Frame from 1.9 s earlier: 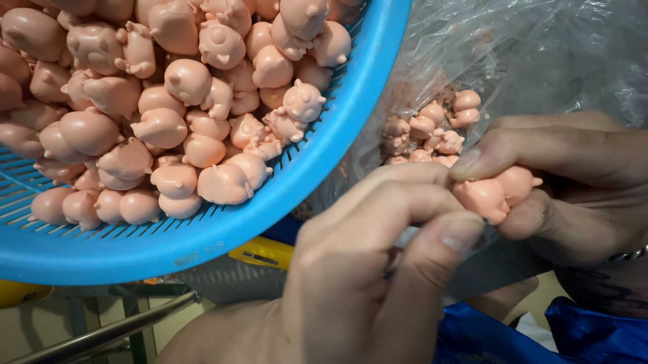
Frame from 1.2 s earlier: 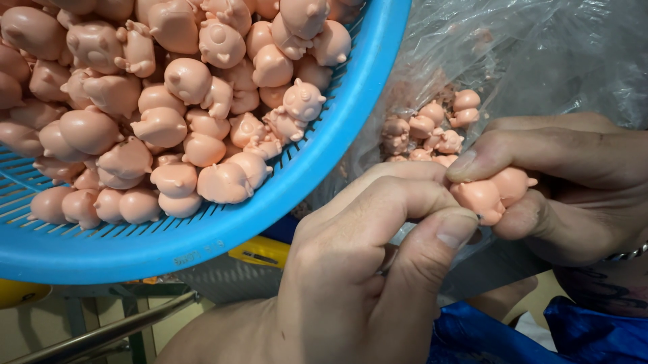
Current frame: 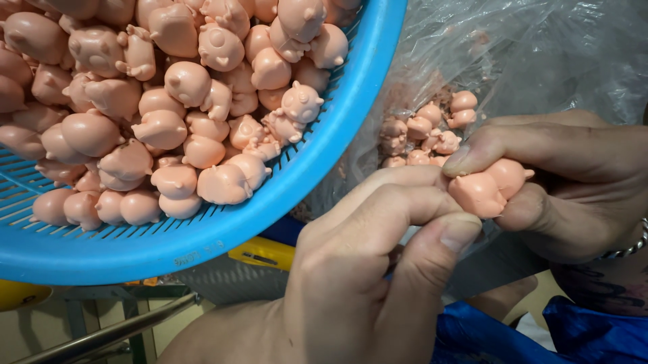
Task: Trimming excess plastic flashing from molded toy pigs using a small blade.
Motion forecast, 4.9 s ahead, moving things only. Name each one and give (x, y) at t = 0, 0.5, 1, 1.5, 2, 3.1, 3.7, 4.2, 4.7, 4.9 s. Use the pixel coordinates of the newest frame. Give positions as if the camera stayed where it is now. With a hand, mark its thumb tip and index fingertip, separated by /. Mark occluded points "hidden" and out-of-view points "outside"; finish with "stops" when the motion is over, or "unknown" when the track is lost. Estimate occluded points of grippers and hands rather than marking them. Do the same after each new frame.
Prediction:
pink toy pig: (489, 188) (489, 187) (490, 185) (491, 189) (489, 189) (495, 202) (496, 196) (494, 200) (512, 180) (516, 181)
pink toy pig: hidden hidden hidden hidden hidden hidden (548, 200) (546, 199) (570, 186) (573, 186)
small craft knife: hidden hidden hidden hidden (481, 216) (486, 214) (480, 203) (477, 206) (459, 205) (463, 211)
left hand: (463, 230)/(469, 220) (462, 230)/(467, 221) (464, 226)/(470, 216) (461, 228)/(470, 220) (459, 224)/(467, 217) (464, 221)/(468, 222) (455, 212)/(459, 205) (452, 214)/(458, 211) (428, 217)/(438, 197) (432, 223)/(438, 201)
right hand: (509, 218)/(466, 164) (510, 214)/(464, 166) (508, 214)/(465, 165) (510, 217)/(468, 164) (510, 215)/(463, 170) (528, 192)/(469, 175) (498, 256)/(472, 172) (491, 255)/(473, 173) (520, 224)/(533, 163) (530, 214)/(552, 162)

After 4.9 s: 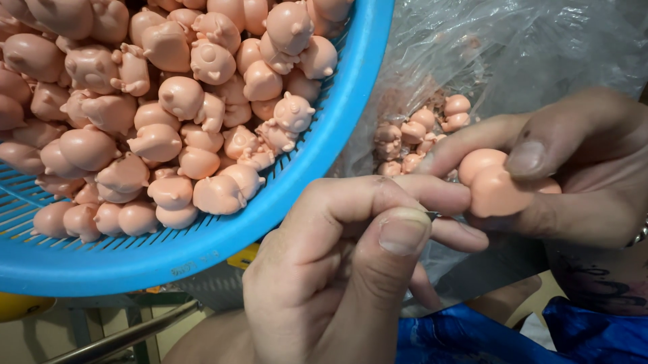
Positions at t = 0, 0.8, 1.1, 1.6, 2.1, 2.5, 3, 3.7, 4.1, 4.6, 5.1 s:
pink toy pig: (493, 184) (484, 184) (481, 173) (499, 177) (503, 190) (476, 190) (466, 197) (465, 200) stops
pink toy pig: (546, 187) (552, 194) (551, 197) (550, 200) (549, 204) (530, 196) (506, 190) (507, 192) (512, 198) stops
small craft knife: (433, 214) (433, 202) (438, 204) (441, 206) (442, 214) (444, 221) (425, 201) (429, 203) (431, 207) (438, 214) (435, 209)
left hand: (402, 227)/(413, 205) (403, 214)/(412, 204) (416, 220)/(420, 206) (418, 221)/(421, 206) (441, 223)/(446, 216) (412, 224)/(419, 213) (393, 225)/(402, 214) (396, 221)/(404, 211) (407, 224)/(415, 213) (418, 226)/(425, 214) (418, 231)/(427, 215)
right hand: (508, 215)/(524, 165) (504, 232)/(516, 183) (494, 221)/(499, 190) (537, 198)/(546, 129) (514, 238)/(495, 125) (509, 226)/(464, 124) (493, 226)/(447, 158) (492, 236)/(448, 162) (487, 240)/(446, 167) (482, 239)/(442, 173) (488, 240)/(449, 164)

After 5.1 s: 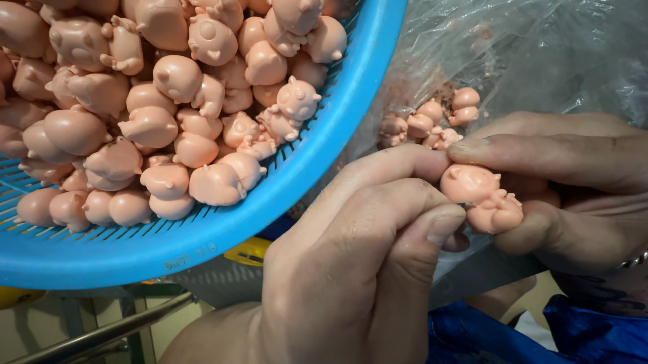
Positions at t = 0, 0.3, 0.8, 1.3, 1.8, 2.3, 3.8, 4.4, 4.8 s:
pink toy pig: (481, 197) (478, 198) (475, 204) (469, 208) (471, 212) (480, 208) (532, 194) stops
pink toy pig: (535, 191) (532, 191) (529, 196) (526, 199) (528, 202) (532, 194) (560, 182) stops
small craft knife: (465, 205) (464, 207) (461, 213) (457, 218) (459, 221) (466, 221) (522, 231) stops
left hand: (445, 230)/(453, 212) (450, 230)/(458, 211) (448, 230)/(456, 211) (460, 229)/(454, 215) (463, 231)/(456, 217) (458, 236)/(477, 213) (498, 243)/(501, 229) (508, 231)/(510, 222) (502, 225)/(509, 214)
right hand: (506, 238)/(467, 156) (506, 238)/(466, 158) (500, 245)/(457, 170) (490, 246)/(454, 177) (490, 248)/(457, 180) (485, 243)/(464, 167) (525, 228)/(522, 142) (529, 236)/(523, 140) (523, 246)/(521, 145)

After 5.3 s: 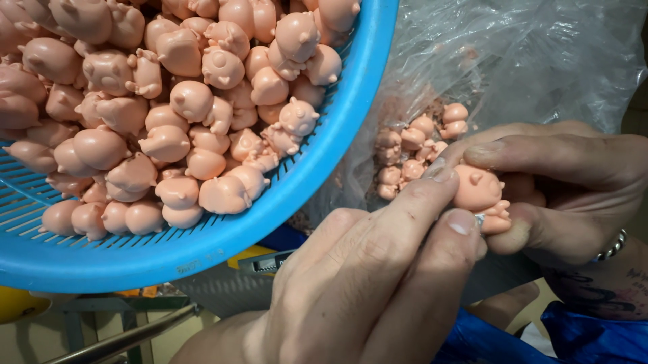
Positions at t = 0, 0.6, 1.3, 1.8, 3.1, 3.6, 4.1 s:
pink toy pig: (481, 198) (484, 185) (501, 182) (427, 159) hidden hidden hidden
pink toy pig: (523, 189) (524, 182) hidden hidden (468, 175) (468, 168) (475, 188)
small craft knife: (479, 218) (463, 208) (461, 208) hidden (438, 187) (438, 193) (444, 196)
left hand: (471, 227)/(472, 208) (457, 213)/(454, 196) (460, 231)/(446, 209) (441, 234)/(431, 206) (423, 205)/(424, 187) (424, 206)/(422, 187) (423, 212)/(427, 198)
right hand: (491, 245)/(485, 160) (488, 220)/(477, 138) (523, 218)/(482, 136) (520, 149)/(489, 111) (486, 231)/(470, 127) (500, 219)/(502, 154) (493, 219)/(513, 159)

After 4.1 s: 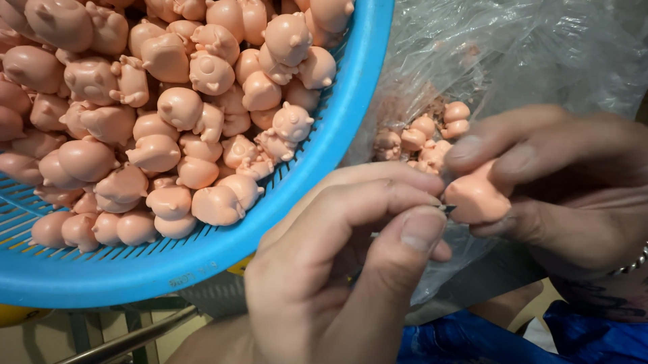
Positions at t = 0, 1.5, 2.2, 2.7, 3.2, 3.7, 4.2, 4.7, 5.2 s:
pink toy pig: (478, 194) (458, 204) (458, 203) (456, 204) (457, 204) (455, 203) stops
small craft knife: (447, 208) (445, 215) (448, 217) (449, 219) (454, 226) (452, 221) (453, 218) hidden hidden
left hand: (424, 225)/(429, 210) (431, 221)/(431, 222) (449, 242)/(452, 228) (437, 225)/(437, 223) (443, 233)/(445, 221) (442, 228)/(443, 222) (443, 227)/(438, 217) (445, 236)/(445, 222) (450, 235)/(441, 226)
right hand: (497, 226)/(517, 165) (472, 227)/(484, 190) (487, 237)/(482, 194) (482, 238)/(477, 192) (489, 249)/(479, 192) (490, 229)/(467, 186) (471, 243)/(474, 181) (476, 245)/(476, 183) (462, 226)/(473, 179)

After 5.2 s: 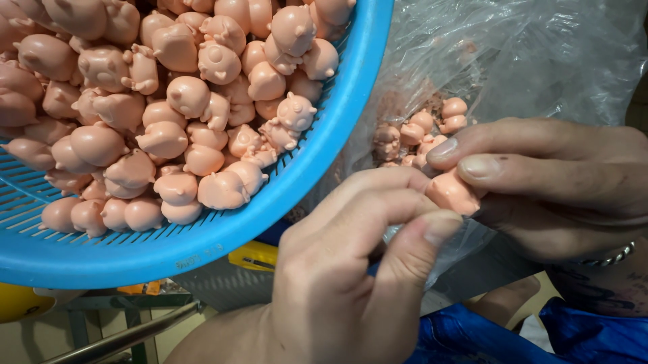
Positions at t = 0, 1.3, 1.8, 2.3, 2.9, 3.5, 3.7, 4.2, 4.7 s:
pink toy pig: (455, 192) (509, 201) (488, 199) (463, 193) (459, 193) (458, 195) (457, 195) (458, 199) (460, 200)
small craft knife: hidden hidden (452, 211) (428, 192) (423, 189) (424, 192) (425, 193) (428, 197) (430, 200)
left hand: (453, 224)/(444, 215) (441, 228)/(439, 211) (434, 249)/(426, 231) (409, 235)/(406, 221) (416, 232)/(413, 218) (416, 227)/(419, 215) (415, 227)/(418, 215) (419, 225)/(423, 212) (416, 222)/(424, 211)
right hand: (463, 220)/(476, 172) (534, 220)/(532, 157) (520, 197)/(474, 146) (473, 227)/(447, 152) (467, 232)/(445, 154) (468, 232)/(445, 161) (467, 233)/(446, 164) (470, 237)/(445, 173) (472, 236)/(443, 176)

